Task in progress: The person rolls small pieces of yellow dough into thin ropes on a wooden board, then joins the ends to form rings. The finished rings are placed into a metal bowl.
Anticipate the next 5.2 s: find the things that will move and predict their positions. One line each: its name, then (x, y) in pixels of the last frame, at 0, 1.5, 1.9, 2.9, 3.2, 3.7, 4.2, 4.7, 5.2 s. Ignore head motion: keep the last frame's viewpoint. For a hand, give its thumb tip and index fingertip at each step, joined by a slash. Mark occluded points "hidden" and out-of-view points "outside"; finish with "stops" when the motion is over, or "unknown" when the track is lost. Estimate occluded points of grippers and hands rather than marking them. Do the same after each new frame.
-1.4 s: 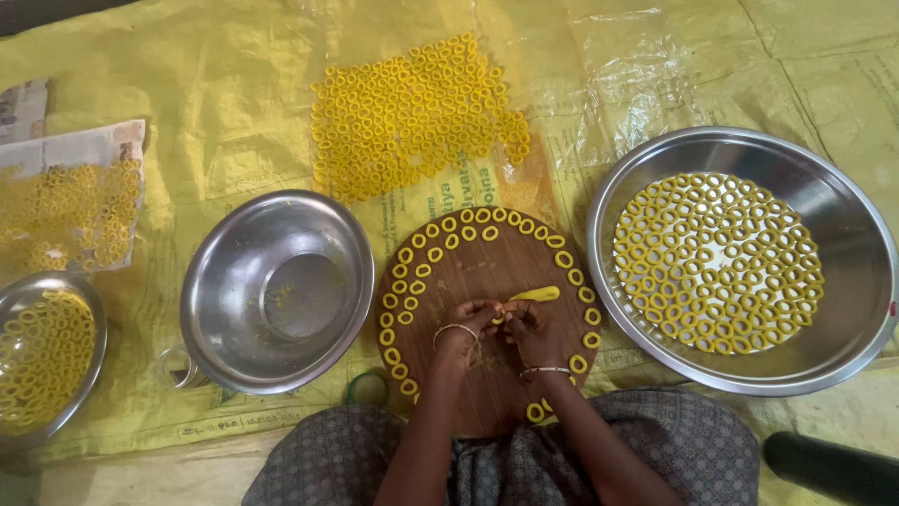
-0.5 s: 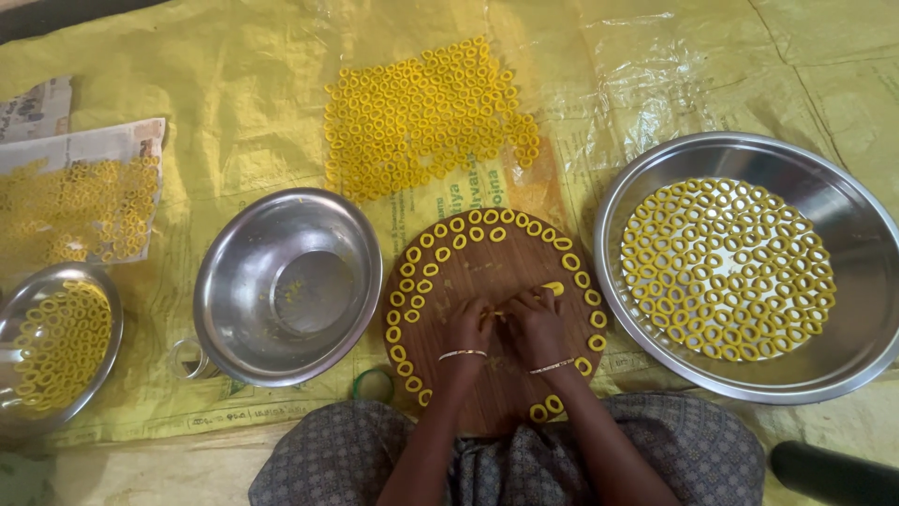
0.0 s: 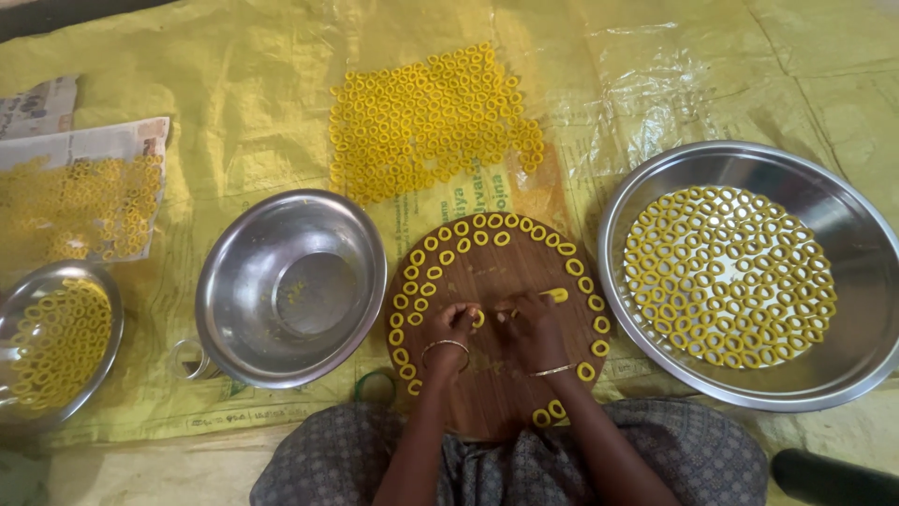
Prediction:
yellow dough rope: (551, 295) (541, 297) (524, 305) (504, 302) (516, 316) (517, 318) stops
yellow dough ring: (478, 319) (521, 241) stops
left hand: (474, 308)/(478, 306) (517, 248)/(518, 236) (476, 284)/(475, 277) (422, 346)/(424, 338) (425, 343)/(428, 336) stops
right hand: (503, 318)/(502, 308) (571, 278)/(567, 271) (534, 311)/(530, 287) (481, 316)/(478, 279) (487, 359)/(489, 317) (490, 358)/(492, 318) (494, 365)/(495, 325) (497, 372)/(501, 330) (497, 362)/(501, 320)

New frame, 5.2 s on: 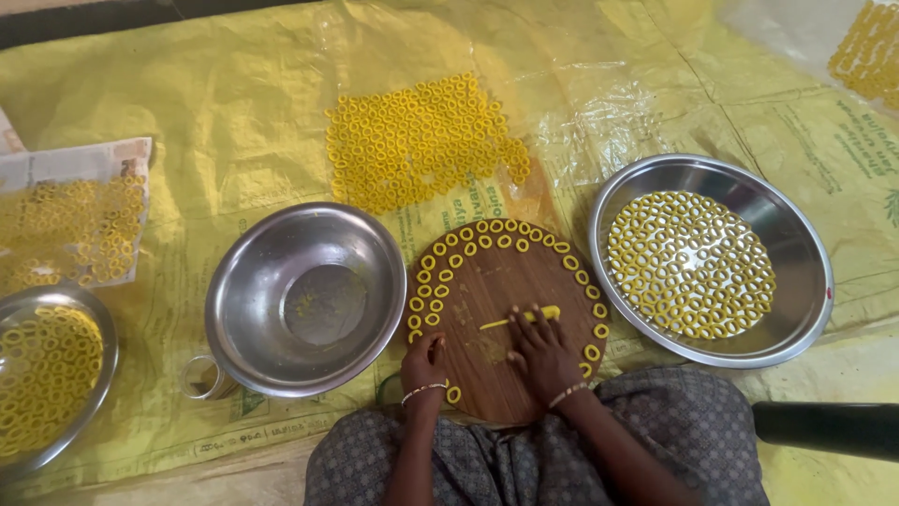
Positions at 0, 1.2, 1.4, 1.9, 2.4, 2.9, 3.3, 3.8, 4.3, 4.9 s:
yellow dough rope: (527, 316) (531, 314) (512, 306) (514, 304) (521, 307) (542, 302) (537, 300) (538, 303) (545, 300) (548, 299)
left hand: (443, 341)/(442, 336) (445, 340)/(444, 335) (443, 340)/(442, 335) (444, 341)/(444, 336) (446, 345)/(445, 339) (494, 323)/(494, 313) (506, 315)/(502, 317) (504, 307)/(501, 315) (507, 310)/(503, 312) (512, 315)/(505, 315)
right hand: (509, 355)/(511, 316) (519, 347)/(521, 310) (508, 315)/(512, 279) (509, 311)/(515, 276) (525, 323)/(527, 290) (558, 336)/(546, 321) (523, 339)/(525, 327) (527, 325)/(521, 319) (528, 318)/(523, 310) (527, 317)/(521, 311)

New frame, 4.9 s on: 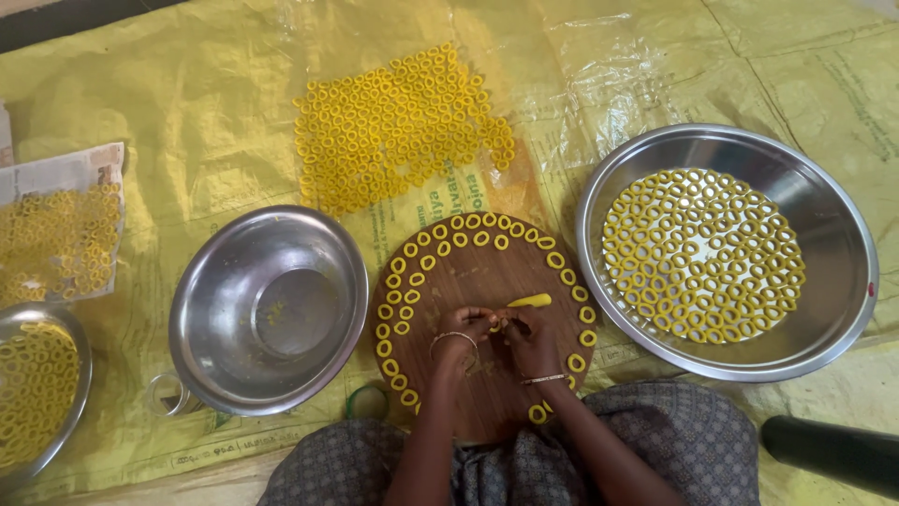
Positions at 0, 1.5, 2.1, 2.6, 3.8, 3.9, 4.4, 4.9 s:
yellow dough rope: (530, 301) (539, 298) (511, 301) (516, 302) stops
yellow dough ring: (497, 325) (478, 297) (504, 307) (507, 301) (513, 238) (510, 242) (504, 243) (512, 246)
left hand: (494, 316)/(490, 315) (475, 291)/(475, 291) (496, 297)/(498, 298) (498, 298)/(495, 287) (504, 254)/(509, 236) (508, 256)/(509, 245) (494, 265)/(502, 241) (497, 255)/(501, 241)
right hand: (504, 322)/(499, 314) (504, 319)/(496, 308) (513, 300)/(509, 295) (527, 290)/(525, 279) (554, 287)/(553, 274) (547, 296)/(545, 283) (543, 294)/(541, 278) (541, 290)/(542, 276)

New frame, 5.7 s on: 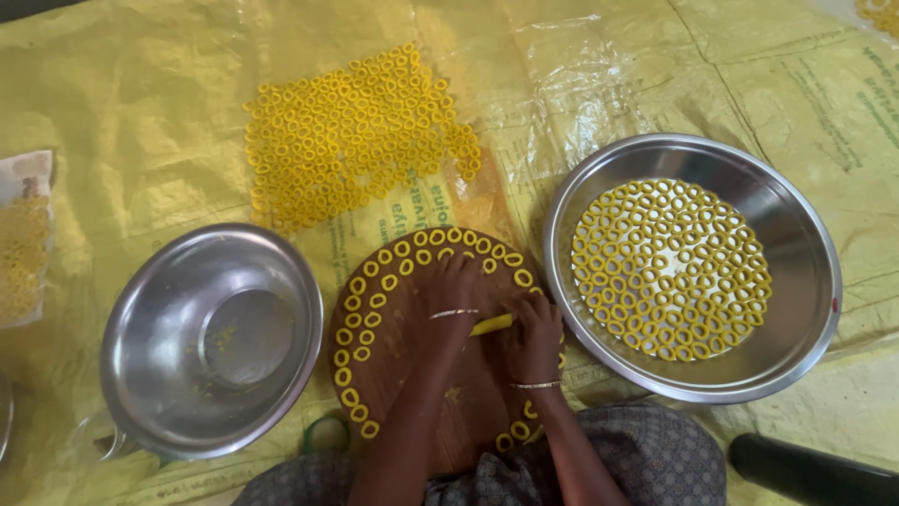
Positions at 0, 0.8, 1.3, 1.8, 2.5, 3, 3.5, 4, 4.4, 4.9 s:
yellow dough rope: (493, 325) (481, 344) (456, 371) (429, 345) (427, 355) (431, 354) (448, 379) (453, 359) (434, 346) (440, 355)
left hand: (475, 281)/(478, 267) (465, 353)/(464, 335) (434, 366)/(434, 351) (390, 384)/(388, 372) (392, 374)/(391, 368) stops
right hand: (512, 324)/(508, 300) (495, 355)/(492, 335) (468, 387)/(462, 345) (422, 351)/(419, 306) (426, 368)/(421, 324) (428, 359)/(424, 317) (450, 415)/(443, 374) (441, 395)/(438, 351) (429, 355)/(430, 310) (440, 370)/(439, 329)

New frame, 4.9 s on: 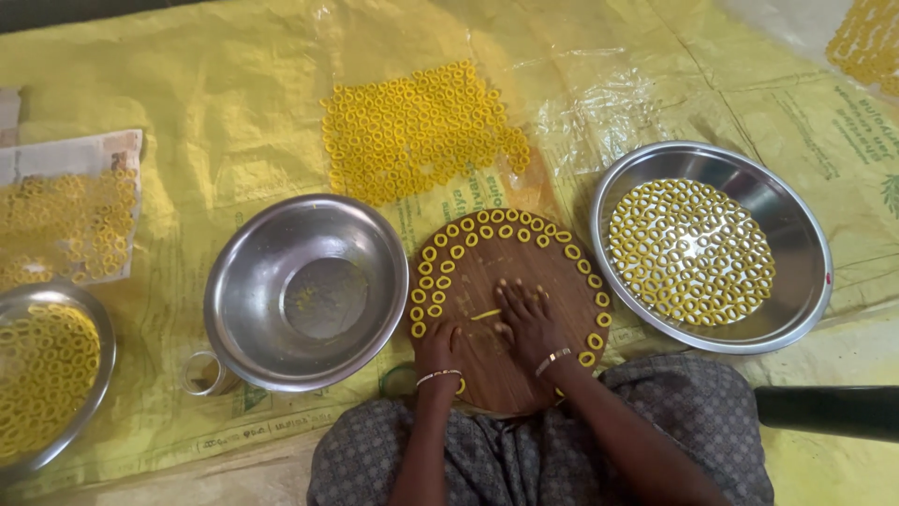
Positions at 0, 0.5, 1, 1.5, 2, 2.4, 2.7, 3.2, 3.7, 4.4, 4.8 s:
yellow dough rope: (500, 311) (516, 316) (521, 322) (525, 325) (523, 319) (515, 305) (527, 323) (529, 321) (538, 280) (536, 277) (512, 283)
left hand: (457, 329)/(454, 324) (458, 330)/(457, 325) (458, 329)/(457, 324) (457, 328)/(455, 324) (455, 330)/(454, 327) (455, 329)/(454, 325) (457, 329)/(455, 326) (453, 331)/(448, 326) (459, 327)/(454, 316) (520, 297)/(514, 292) (493, 301)/(493, 304)
right hand: (499, 325)/(499, 288) (509, 345)/(509, 306) (517, 361)/(517, 322) (523, 364)/(522, 326) (525, 346)/(523, 310) (515, 315)/(514, 279) (531, 357)/(529, 318) (534, 350)/(531, 310) (548, 291)/(538, 266) (552, 284)/(547, 265) (532, 299)/(530, 287)

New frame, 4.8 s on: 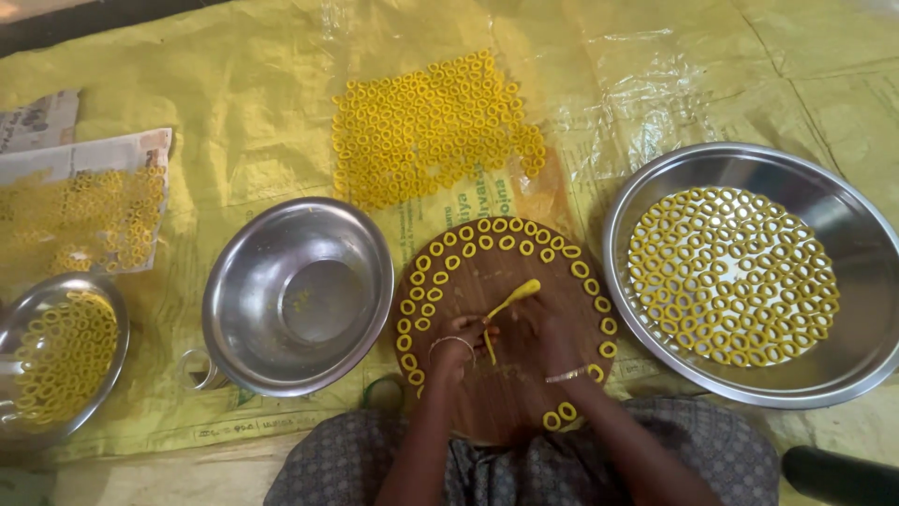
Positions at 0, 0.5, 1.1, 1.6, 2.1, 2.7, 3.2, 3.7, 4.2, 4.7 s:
yellow dough rope: (510, 299) (502, 298) (499, 302) (512, 331) (518, 327) (512, 321) (509, 326) (513, 336) (511, 333) (511, 323)
left hand: (485, 317)/(488, 319) (481, 316)/(468, 317) (483, 325)/(484, 322) (473, 346)/(474, 335) (441, 353)/(439, 344) (442, 352)/(440, 342) (449, 352)/(446, 345) (448, 354)/(448, 345) (449, 355)/(447, 344) (454, 350)/(455, 333)
right hand: (515, 325)/(515, 311) (507, 343)/(501, 335) (512, 317)/(506, 289) (537, 337)/(524, 320) (482, 371)/(481, 328) (481, 351)/(480, 312) (491, 372)/(490, 334) (489, 384)/(493, 341) (492, 383)/(498, 338) (547, 335)/(538, 307)

